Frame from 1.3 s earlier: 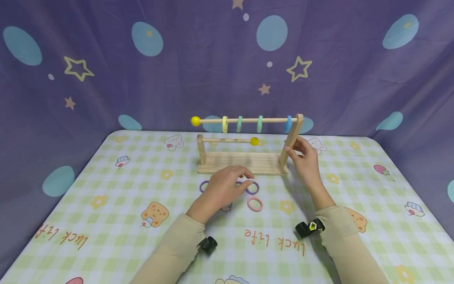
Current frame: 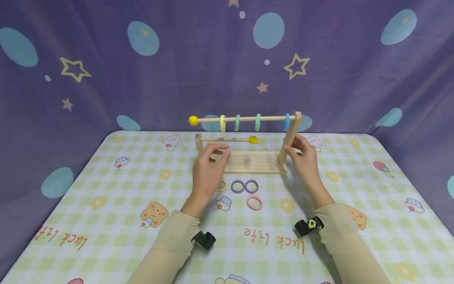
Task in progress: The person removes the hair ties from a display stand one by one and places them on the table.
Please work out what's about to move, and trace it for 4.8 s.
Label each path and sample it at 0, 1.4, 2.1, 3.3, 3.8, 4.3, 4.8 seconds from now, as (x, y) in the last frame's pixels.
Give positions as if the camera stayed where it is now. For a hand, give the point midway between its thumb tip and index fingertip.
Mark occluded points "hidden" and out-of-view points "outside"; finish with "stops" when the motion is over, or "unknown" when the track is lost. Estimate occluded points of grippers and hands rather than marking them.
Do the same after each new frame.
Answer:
yellow hair tie: (223, 123) (221, 122) (218, 122) (199, 120) (194, 120) (191, 119) (187, 124)
left hand: (221, 149) (215, 128) (209, 128) (187, 127) (182, 126) (180, 126) (180, 130)

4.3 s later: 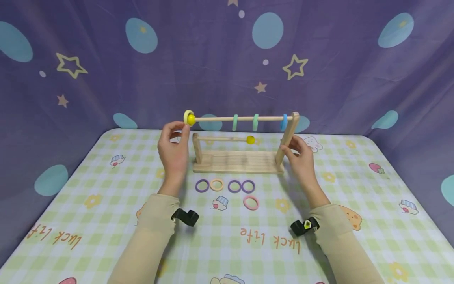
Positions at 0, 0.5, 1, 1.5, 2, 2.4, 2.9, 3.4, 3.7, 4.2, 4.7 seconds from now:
yellow hair tie: (189, 118) (184, 123) (190, 128) (205, 136) (219, 149) (226, 161) (233, 176) (239, 186) (240, 189) (239, 194) (237, 196)
left hand: (178, 125) (178, 129) (185, 135) (196, 141) (208, 155) (216, 166) (223, 179) (228, 189) (230, 192) (229, 198) (229, 200)

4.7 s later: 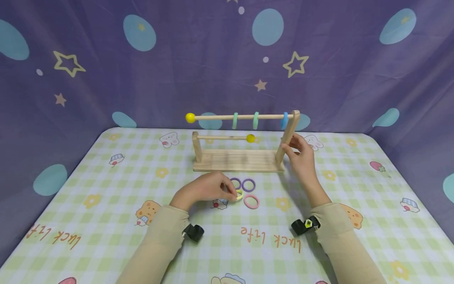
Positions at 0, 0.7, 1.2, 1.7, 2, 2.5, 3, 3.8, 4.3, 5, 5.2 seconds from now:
mint green hair tie: (235, 121) (235, 121) (235, 121) (235, 121) (235, 121) (235, 121) (235, 121) (234, 120) (234, 119) (220, 121) (214, 121)
left hand: (229, 200) (230, 181) (225, 159) (218, 147) (218, 144) (219, 139) (224, 129) (224, 126) (222, 125) (211, 127) (208, 127)

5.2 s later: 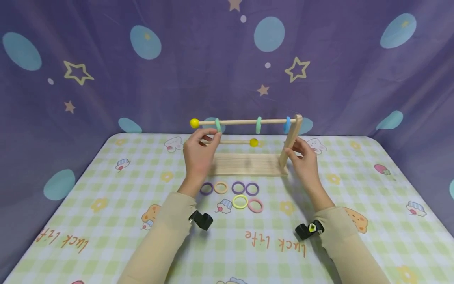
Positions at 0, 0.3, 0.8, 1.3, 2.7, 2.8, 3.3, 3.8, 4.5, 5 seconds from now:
mint green hair tie: (218, 125) (214, 125) (205, 125) (198, 125) (192, 131) (193, 132) (199, 141) (204, 153) (218, 173) (224, 188)
left hand: (212, 131) (206, 131) (197, 131) (188, 132) (186, 137) (186, 138) (189, 148) (194, 161) (206, 178) (211, 191)

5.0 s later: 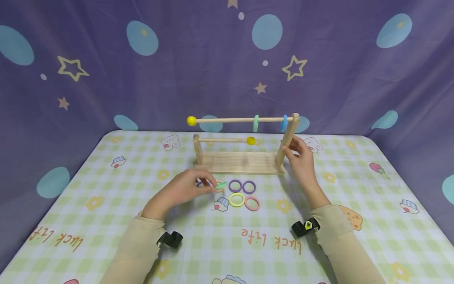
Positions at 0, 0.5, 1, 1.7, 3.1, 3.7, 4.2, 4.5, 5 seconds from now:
mint green hair tie: (221, 186) (221, 194) (220, 198) stops
left hand: (208, 190) (208, 196) (208, 200) (211, 193) (215, 169) (226, 158) (236, 146) (240, 140) (245, 131)

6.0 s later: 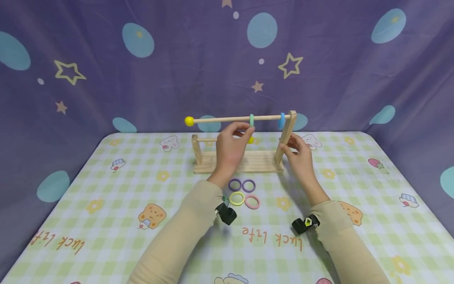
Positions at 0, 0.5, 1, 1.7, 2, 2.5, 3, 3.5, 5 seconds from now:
mint green hair tie: (252, 121) (249, 121) (245, 120) (230, 120) (224, 121) (217, 121) (205, 121) (195, 121) (182, 121)
left hand: (245, 127) (243, 126) (238, 125) (223, 126) (218, 127) (209, 127) (197, 127) (187, 127) (175, 127)

